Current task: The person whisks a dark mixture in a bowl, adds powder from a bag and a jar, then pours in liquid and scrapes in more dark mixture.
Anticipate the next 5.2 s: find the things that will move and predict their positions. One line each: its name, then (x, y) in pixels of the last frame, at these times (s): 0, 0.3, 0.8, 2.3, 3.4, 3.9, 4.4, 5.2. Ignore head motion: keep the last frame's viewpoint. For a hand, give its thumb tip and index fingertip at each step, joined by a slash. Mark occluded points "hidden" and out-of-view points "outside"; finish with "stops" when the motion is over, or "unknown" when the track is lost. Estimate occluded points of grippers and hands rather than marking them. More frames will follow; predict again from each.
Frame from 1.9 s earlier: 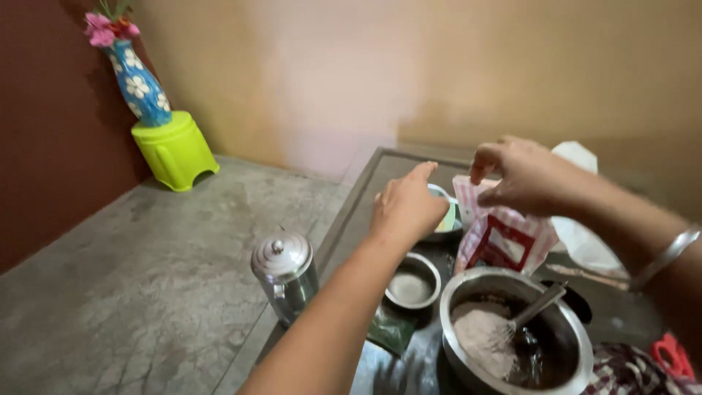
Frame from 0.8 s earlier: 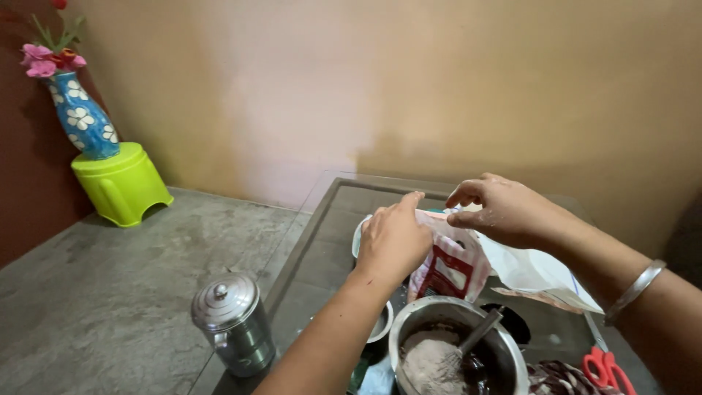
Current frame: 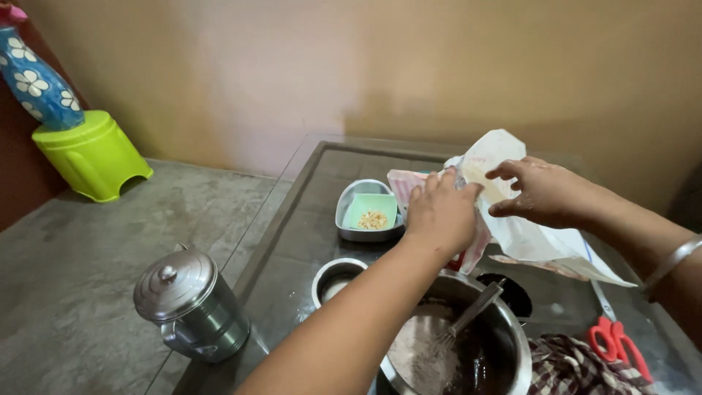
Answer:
clear ribbed plastic jar: hidden hidden hidden hidden hidden (392, 175) (365, 279) (366, 314)
teal jar lid: hidden hidden hidden (383, 189) hidden (428, 155) (414, 269) (414, 302)
pink striped bag: (439, 217) (433, 220) (439, 228) (401, 246) (406, 245) stops
large white printed bag: (526, 219) (505, 208) (500, 194) (495, 204) stops
left hand: (468, 206)/(476, 187) (445, 212)/(448, 213) (436, 220)/(464, 166) (420, 213)/(407, 197) (413, 223)/(387, 185) (397, 225)/(373, 211) (339, 280)/(350, 270) (328, 308)/(352, 298)
right hand: (492, 214)/(493, 178) (476, 241)/(478, 199) (517, 172)/(513, 159) (430, 193)/(446, 172) (431, 198)/(451, 181) (407, 179)/(435, 149) (403, 271)/(406, 246) (410, 315)/(412, 260)

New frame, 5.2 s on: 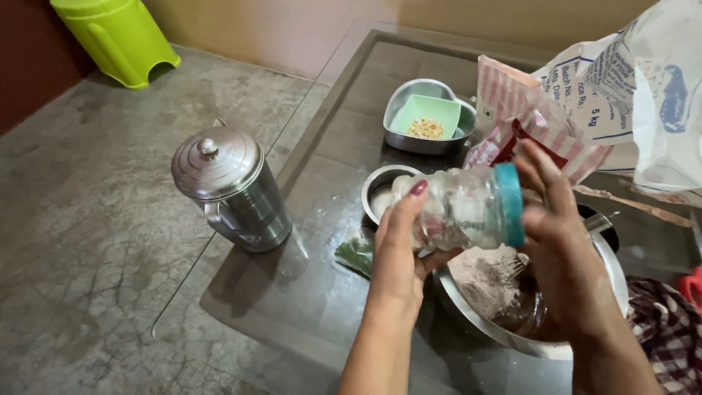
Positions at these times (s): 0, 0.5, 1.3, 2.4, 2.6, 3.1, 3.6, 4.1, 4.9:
clear ribbed plastic jar: (458, 208) (453, 196) (487, 206) (479, 220) (467, 208) (453, 201) (460, 205) (458, 197) (463, 206)
teal jar lid: (509, 205) (562, 186) hidden hidden hidden hidden hidden hidden hidden
left hand: (418, 194)/(435, 192) (392, 181)/(428, 180) (432, 186)/(453, 176) (427, 183)/(450, 183) (420, 181)/(442, 181) (401, 174)/(420, 189) (409, 175)/(437, 174) (402, 167)/(432, 167) (411, 170)/(441, 177)
right hand: (527, 211)/(527, 150) (565, 212)/(580, 144) (576, 189)/(535, 153) (489, 232)/(470, 220) (463, 228)/(444, 204) (480, 218)/(435, 180) (500, 231)/(479, 233) (485, 230)/(455, 213) (490, 243)/(463, 227)

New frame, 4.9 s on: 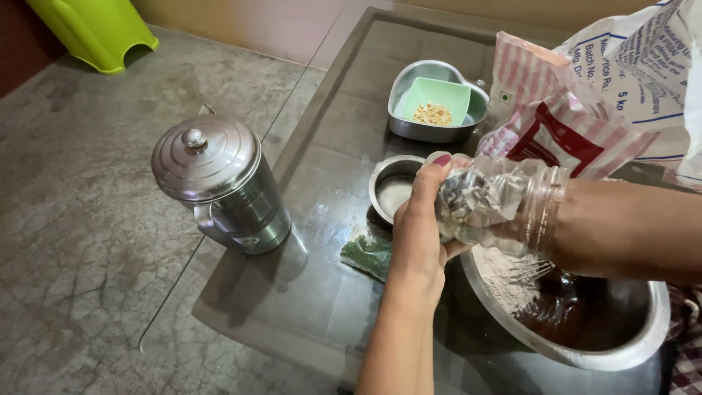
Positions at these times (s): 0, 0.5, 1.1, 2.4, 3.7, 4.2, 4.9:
clear ribbed plastic jar: (500, 204) (505, 207) (488, 202) (521, 171) (466, 169) (448, 156) (467, 160)
left hand: (440, 163)/(470, 169) (442, 166)/(472, 171) (428, 161)/(453, 159) (444, 153)/(471, 139) (407, 146)/(428, 136) (388, 143)/(407, 134) (405, 144)/(425, 139)
right hand: (523, 243)/(489, 224) (513, 234)/(479, 214) (499, 232)/(472, 210) (467, 202)/(461, 193) (532, 149)/(520, 145) (557, 222)/(550, 225) (533, 252)/(535, 249)

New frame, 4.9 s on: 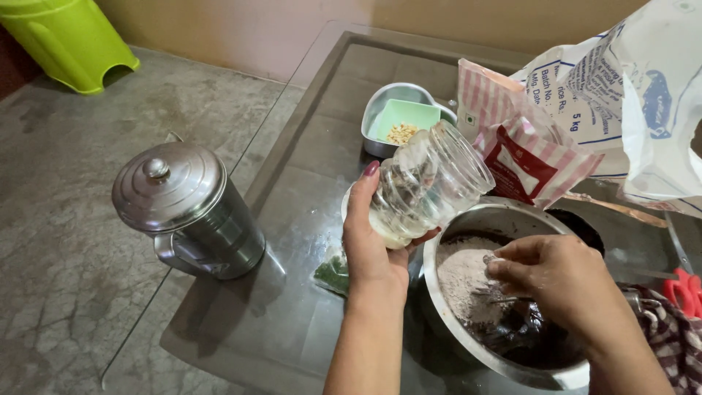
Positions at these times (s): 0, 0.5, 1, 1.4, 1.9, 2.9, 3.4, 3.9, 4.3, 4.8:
clear ribbed plastic jar: (428, 184) (430, 185) (432, 183) (439, 185) (454, 192) (456, 197) (480, 199) (501, 212) (505, 222) (464, 207)
left hand: (367, 172)/(389, 164) (369, 171)/(389, 165) (372, 170)/(398, 166) (380, 169)/(400, 164) (393, 173)/(414, 170) (400, 182)/(422, 174) (411, 180)/(435, 165) (428, 182)/(465, 178) (434, 184)/(479, 189) (419, 178)/(425, 175)
right hand: (500, 270)/(503, 266) (512, 258)/(513, 248) (500, 272)/(490, 246) (484, 272)/(479, 233) (478, 280)/(472, 249) (525, 266)/(541, 263) (516, 236)/(485, 195) (535, 213)/(497, 189) (541, 211)/(502, 196) (544, 205)/(521, 172)

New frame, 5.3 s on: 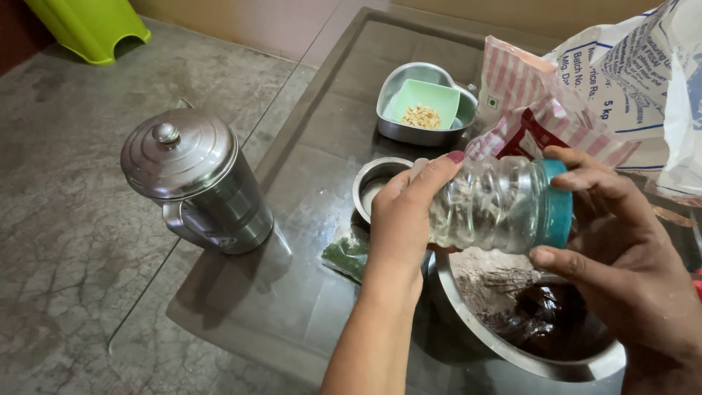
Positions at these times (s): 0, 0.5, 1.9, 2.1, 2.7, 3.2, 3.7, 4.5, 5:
clear ribbed plastic jar: (488, 204) (477, 213) (461, 198) (441, 193) (383, 237) (371, 238) (349, 219) (322, 148) (289, 137)
teal jar lid: (556, 205) (535, 220) (510, 197) (482, 188) (409, 197) (398, 208) (379, 202) (335, 129) (305, 108)
left hand: (445, 162)/(460, 161) (435, 160)/(452, 163) (418, 154)/(405, 157) (405, 154)/(404, 159) (310, 144)/(330, 142) (319, 162)/(342, 158) (291, 153)/(320, 147) (294, 131)/(280, 121) (300, 132)/(273, 132)
right hand: (537, 255)/(555, 181) (516, 227)/(520, 174) (472, 207)/(519, 144) (438, 216)/(500, 148) (380, 233)/(429, 161) (372, 244)/(418, 170) (358, 242)/(396, 159) (318, 151)/(357, 103) (282, 135)/(322, 77)

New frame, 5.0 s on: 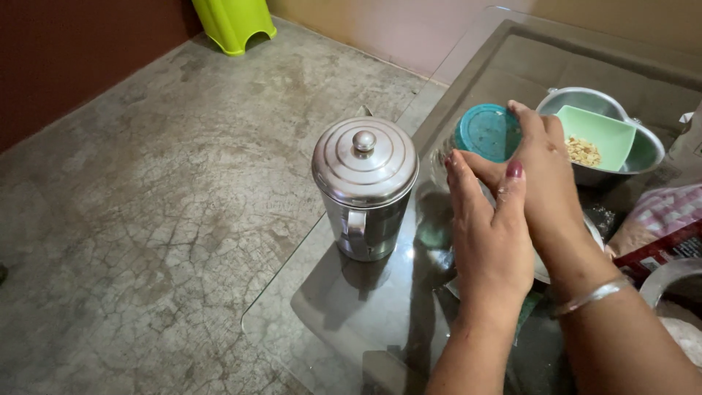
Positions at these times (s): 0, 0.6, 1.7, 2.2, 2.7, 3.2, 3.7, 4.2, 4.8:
clear ribbed plastic jar: (452, 159) (458, 186) (477, 186) stops
teal jar lid: (489, 133) (485, 149) (493, 153) stops
small steel bowl: (570, 247) hidden (571, 241) (578, 249) (577, 249) (679, 226) outside outside outside
left hand: (514, 166)/(451, 155) (529, 180)/(475, 158) (557, 231)/(529, 216) (534, 266)/(501, 235) (529, 263)/(513, 233) (585, 244)/(569, 194) outside/(694, 195) outside outside
right hand: (458, 159)/(517, 101) (468, 172)/(515, 125) (590, 242)/(580, 221) (697, 303)/outside (691, 331)/outside outside outside outside outside

